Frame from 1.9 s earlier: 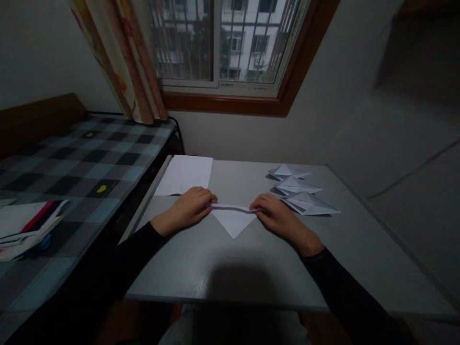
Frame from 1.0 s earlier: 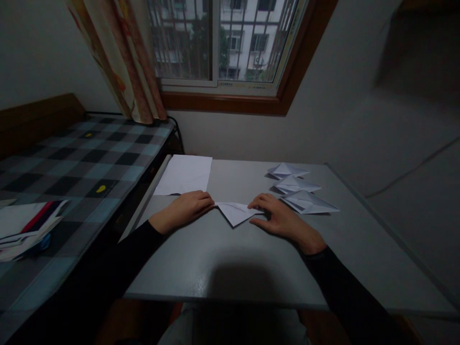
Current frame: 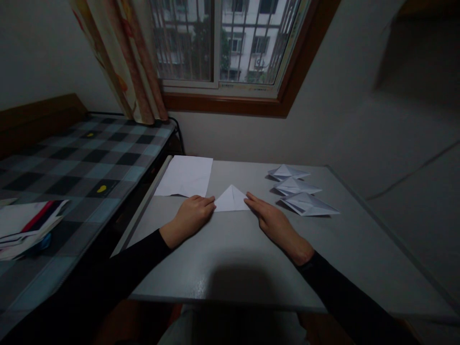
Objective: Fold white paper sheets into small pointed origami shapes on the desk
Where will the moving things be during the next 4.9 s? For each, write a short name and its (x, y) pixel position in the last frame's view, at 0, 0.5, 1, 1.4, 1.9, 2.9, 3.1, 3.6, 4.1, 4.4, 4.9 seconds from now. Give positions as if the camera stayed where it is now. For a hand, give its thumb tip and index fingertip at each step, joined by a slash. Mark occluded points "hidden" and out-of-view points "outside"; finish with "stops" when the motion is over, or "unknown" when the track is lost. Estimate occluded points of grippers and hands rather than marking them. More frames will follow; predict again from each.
left hand: (213, 207)/(213, 209) (227, 235)/(228, 205) (225, 232)/(229, 206) (218, 214)/(224, 208) (218, 207)/(221, 205) (219, 204)/(215, 207) (221, 208)/(217, 211) (224, 202)/(215, 211) (212, 200)/(210, 201) (212, 203)/(217, 201) (219, 229)/(235, 211)
right hand: (259, 214)/(242, 198) (243, 230)/(240, 202) (240, 229)/(238, 202) (239, 216)/(232, 203) (236, 209)/(230, 206) (241, 200)/(239, 196) (235, 200)/(239, 203) (234, 199)/(241, 208) (245, 202)/(245, 206) (247, 204)/(234, 194) (245, 217)/(231, 197)

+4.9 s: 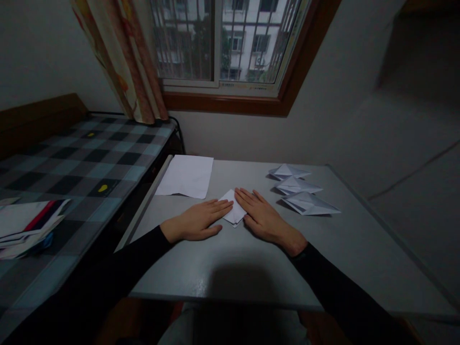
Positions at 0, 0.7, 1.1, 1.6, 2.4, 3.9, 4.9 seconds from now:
white origami paper boat: (234, 207) (232, 206) (232, 209) (230, 217) (231, 216) (234, 214) (232, 209)
left hand: (220, 228)/(236, 210) (224, 236)/(239, 216) (223, 227)/(232, 209) (220, 209)/(222, 205) (226, 227)/(235, 203) (224, 210)/(227, 200) (220, 210)/(223, 199)
right hand: (246, 216)/(232, 196) (234, 223)/(236, 196) (237, 228)/(232, 201) (242, 211)/(241, 212) (233, 224)/(227, 200) (245, 209)/(242, 198) (243, 212)/(241, 196)

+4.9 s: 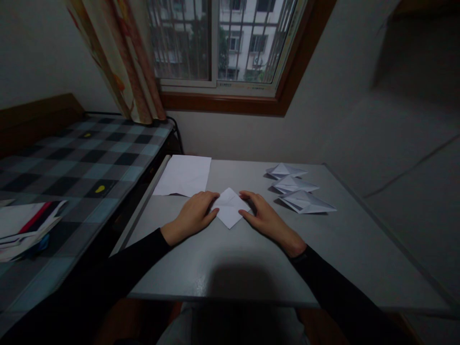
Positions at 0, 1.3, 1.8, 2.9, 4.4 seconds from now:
left hand: (217, 210)/(220, 198) (227, 234)/(233, 205) (226, 217)/(229, 207) (223, 215)/(226, 211) (229, 207)/(229, 204)
right hand: (241, 211)/(238, 195) (228, 227)/(231, 198) (237, 212)/(233, 202) (236, 228)/(227, 213) (235, 214)/(232, 208)

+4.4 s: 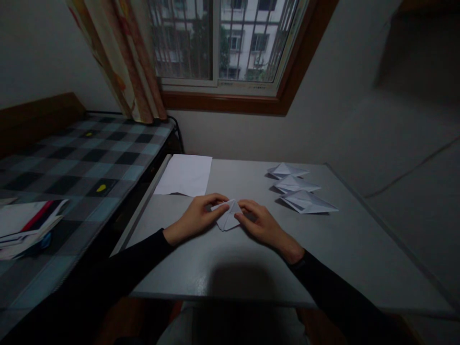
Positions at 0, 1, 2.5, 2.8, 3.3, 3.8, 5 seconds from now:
white origami paper boat: (228, 216) (230, 225) (230, 212) (232, 212) (232, 194) (231, 199) (234, 208)
left hand: (229, 207)/(229, 204) (231, 207)/(228, 212) (229, 207)/(228, 212) (225, 200)/(225, 205) (213, 188)/(210, 195) (223, 199)/(217, 202) (222, 211)/(221, 206)
right hand: (235, 214)/(232, 208) (232, 213)/(232, 215) (238, 207)/(235, 211) (241, 203)/(239, 208) (253, 193)/(256, 195) (241, 204)/(247, 199) (249, 211)/(245, 210)

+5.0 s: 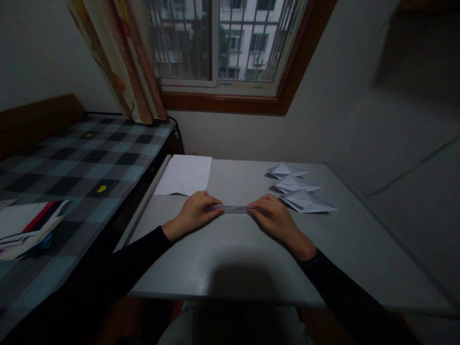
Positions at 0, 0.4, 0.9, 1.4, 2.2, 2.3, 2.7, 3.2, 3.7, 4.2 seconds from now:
white origami paper boat: (235, 208) (275, 218) (309, 220) (313, 217) (319, 219) stops
white paper sheet: (185, 175) (185, 175) (185, 175) (185, 175) (185, 175) (185, 175) (185, 175) (200, 184) (217, 199) (221, 204)
left hand: (223, 211)/(222, 206) (225, 216)/(228, 211) (226, 216)/(230, 212) (226, 216)/(230, 213) (226, 218)/(232, 212) (226, 218)/(231, 210) (219, 209)/(221, 199) (214, 215)/(210, 194) (208, 201)/(207, 186) (203, 196)/(201, 184)
right hand: (250, 210)/(247, 210) (295, 219)/(287, 214) (330, 223)/(320, 215) (331, 231)/(327, 206) (250, 240)/(238, 217) (240, 230)/(232, 207) (228, 210)/(222, 194) (231, 205)/(228, 189) (235, 207)/(230, 192) (236, 208)/(233, 197)

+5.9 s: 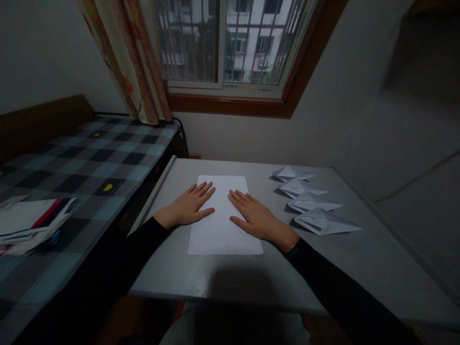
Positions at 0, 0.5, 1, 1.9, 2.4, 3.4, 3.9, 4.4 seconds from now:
white paper sheet: (224, 211) (228, 206) (231, 206) (230, 197) (234, 192) (239, 199) (239, 201) (233, 210)
left hand: (213, 211)/(217, 190) (198, 220)/(213, 196) (200, 239)/(217, 200) (207, 203)/(212, 200) (207, 194)/(204, 201) (215, 213)/(228, 204) (215, 214)/(227, 205) (217, 205)/(212, 202)
right hand: (231, 219)/(226, 196) (239, 215)/(237, 195) (240, 210)/(239, 193) (249, 213)/(236, 203) (251, 197)/(254, 201) (233, 221)/(227, 198) (243, 207)/(245, 190) (244, 209)/(242, 208)

